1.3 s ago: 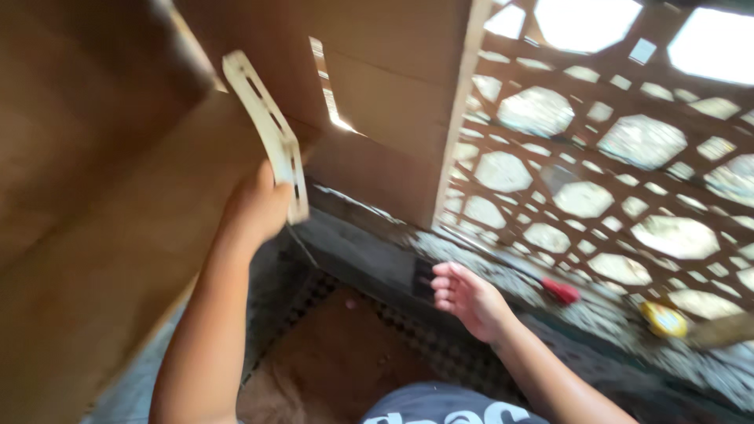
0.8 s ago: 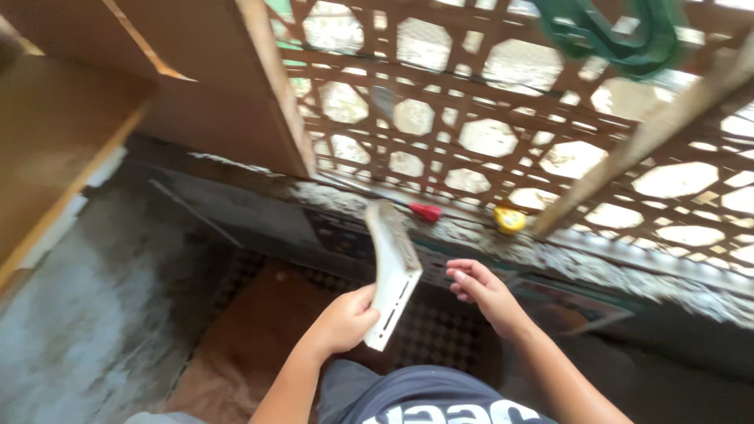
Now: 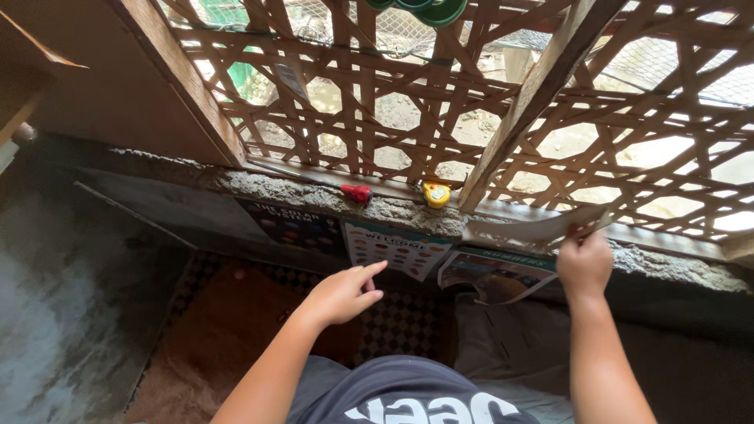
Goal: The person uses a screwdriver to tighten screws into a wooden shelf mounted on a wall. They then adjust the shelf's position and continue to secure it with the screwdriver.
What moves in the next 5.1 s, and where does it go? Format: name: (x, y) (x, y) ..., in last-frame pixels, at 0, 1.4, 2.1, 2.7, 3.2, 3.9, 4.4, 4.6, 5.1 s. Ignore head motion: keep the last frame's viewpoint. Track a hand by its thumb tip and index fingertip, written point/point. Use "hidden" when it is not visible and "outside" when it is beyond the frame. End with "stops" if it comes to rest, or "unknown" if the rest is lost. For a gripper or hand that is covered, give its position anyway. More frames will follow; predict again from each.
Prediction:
white metal shelf bracket: (558, 227) (538, 214) hidden hidden hidden hidden hidden hidden hidden
left hand: (379, 295)/(385, 263) (319, 295)/(280, 254) outside outside outside outside outside outside outside
right hand: (571, 231)/(575, 230) (437, 234)/(402, 236) (261, 319)/(231, 348) (187, 421)/outside outside outside (163, 396)/(163, 421) (174, 412)/outside outside

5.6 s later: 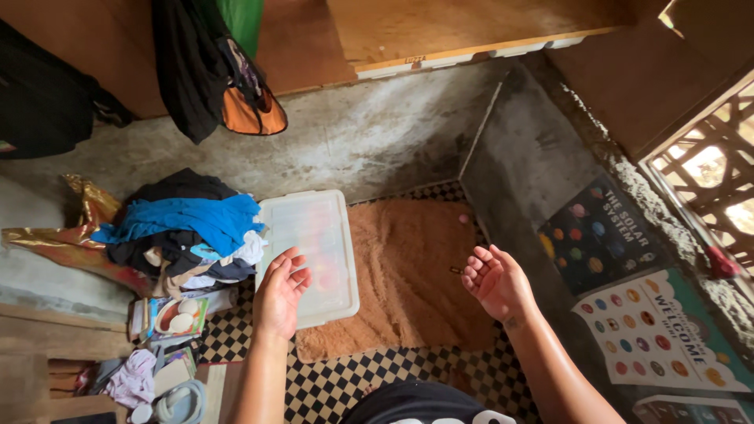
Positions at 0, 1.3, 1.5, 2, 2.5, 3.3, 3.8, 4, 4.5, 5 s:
long red-handled screwdriver: (707, 241) (679, 236) (687, 234) (597, 217) (394, 203) (363, 157) (361, 155) stops
left hand: (285, 263)/(293, 251) (360, 236)/(363, 228) (332, 250)/(335, 242) (283, 226)/(289, 221) (309, 175)/(315, 176) (340, 121)/(337, 117) (336, 111)/(332, 106) (336, 110)/(332, 106) (334, 106)/(332, 106) (339, 119)/(347, 116)
right hand: (494, 248)/(479, 252) (673, 246)/(698, 231) (675, 256)/(702, 236) (564, 238)/(563, 256) (398, 211)/(394, 205) (356, 138)/(350, 136) (351, 136)/(349, 136) (351, 137)/(348, 135) (348, 134)/(345, 132) (350, 142)/(347, 147)

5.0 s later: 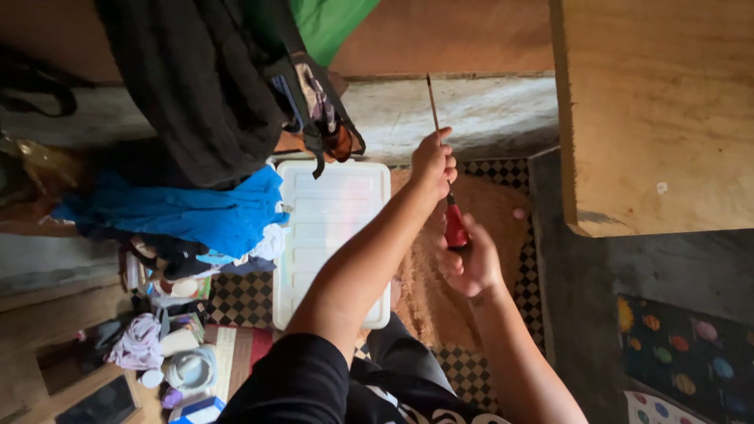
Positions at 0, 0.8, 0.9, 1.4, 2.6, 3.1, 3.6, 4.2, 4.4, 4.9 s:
long red-handled screwdriver: (447, 179) (445, 171) (443, 172) (446, 171) (450, 176) (452, 171) (447, 274) (413, 337) (387, 388) outside
left hand: (437, 135)/(449, 130) (456, 169)/(453, 178) (455, 173)/(450, 180) (447, 170)/(459, 172) (425, 76)/(426, 86) (425, 78)/(427, 85) (380, 186)/(385, 191) (305, 296)/(315, 279) (269, 353)/(278, 331) outside/(308, 404)
right hand: (457, 219)/(444, 210) (445, 237)/(465, 206) (444, 237)/(464, 205) (475, 229)/(453, 223) (475, 219)/(467, 210) (459, 226)/(475, 204) (467, 298)/(462, 289) (479, 345)/(467, 339) (456, 390)/(445, 380) outside

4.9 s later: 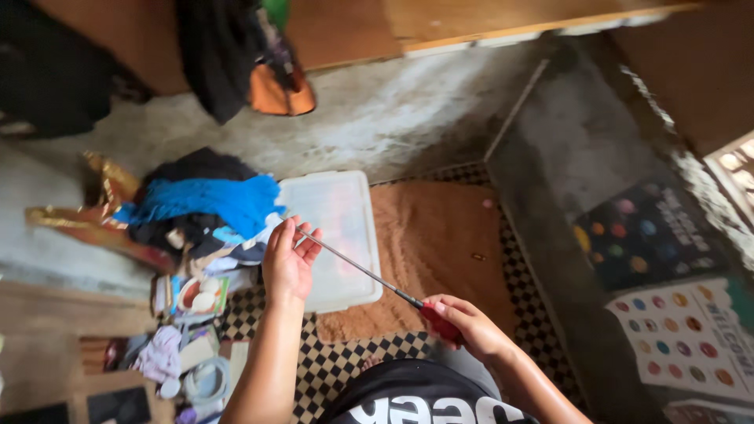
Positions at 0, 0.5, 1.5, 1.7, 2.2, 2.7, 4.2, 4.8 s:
long red-handled screwdriver: (383, 284) (589, 288) (683, 311) (664, 305) (593, 305) (483, 300) (377, 316) (381, 313)
left hand: (289, 222)/(297, 219) (522, 196)/(531, 195) (637, 203)/(641, 201) (613, 206)/(616, 203) (522, 223)/(529, 218) (391, 235)/(401, 224) (235, 320)/(250, 294) (254, 298)/(270, 272)
right hand: (440, 303)/(423, 306) (645, 338)/(609, 334) (730, 365)/(683, 354) (714, 356)/(669, 350) (639, 336)/(609, 337) (531, 312)/(502, 324) (435, 283)/(408, 297) (434, 296)/(410, 309)

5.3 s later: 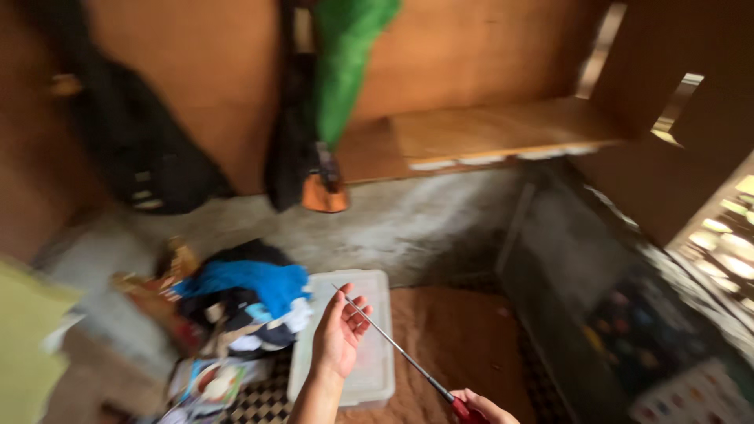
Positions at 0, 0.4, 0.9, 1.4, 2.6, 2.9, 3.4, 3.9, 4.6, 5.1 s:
white metal shelf bracket: hidden hidden outside outside outside outside outside (609, 230) (591, 88) (583, 88)
long red-handled screwdriver: (412, 363) (531, 375) (685, 394) outside outside outside outside (728, 333) (643, 222) (639, 211)
left hand: (339, 297)/(351, 287) (485, 289)/(498, 289) (642, 297)/(656, 299) outside outside outside outside (591, 236)/(585, 236) (590, 96)/(585, 95) (584, 99)/(578, 99)
right hand: (468, 391)/(450, 395) outside outside outside outside outside outside (722, 379)/(708, 371) (642, 264)/(639, 260) (642, 244)/(640, 241)

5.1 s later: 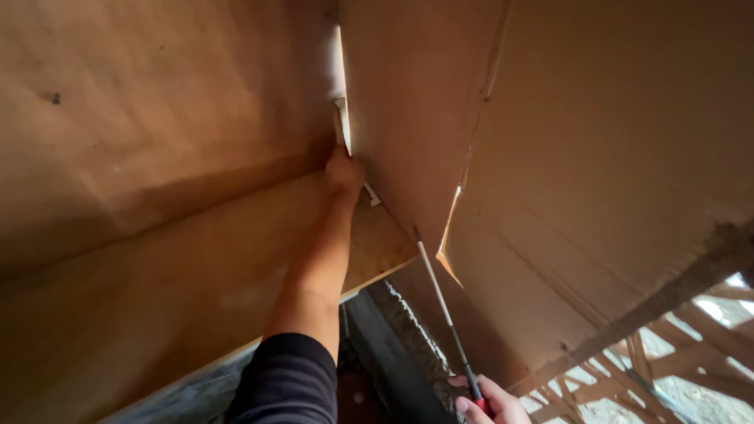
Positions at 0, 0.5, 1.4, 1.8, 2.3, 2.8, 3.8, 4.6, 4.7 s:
white metal shelf bracket: (346, 144) (352, 157) (348, 155) (345, 158) (347, 174) (345, 175) (346, 158) stops
long red-handled screwdriver: (451, 330) (447, 317) (446, 312) (447, 319) (442, 321) (439, 315) (440, 308) stops
left hand: (355, 154)/(350, 150) (363, 165)/(356, 165) (357, 163)/(337, 157) (355, 169)/(334, 166) (335, 139)/(326, 119) (337, 137)/(327, 119) (358, 170)/(323, 134) (351, 175)/(327, 148) (352, 175)/(327, 145)
right hand: (460, 404)/(459, 386) (458, 388)/(450, 368) (463, 388)/(452, 368) (464, 391)/(456, 370) (459, 391)/(450, 370) (460, 390)/(450, 370) (459, 382)/(448, 362) stops

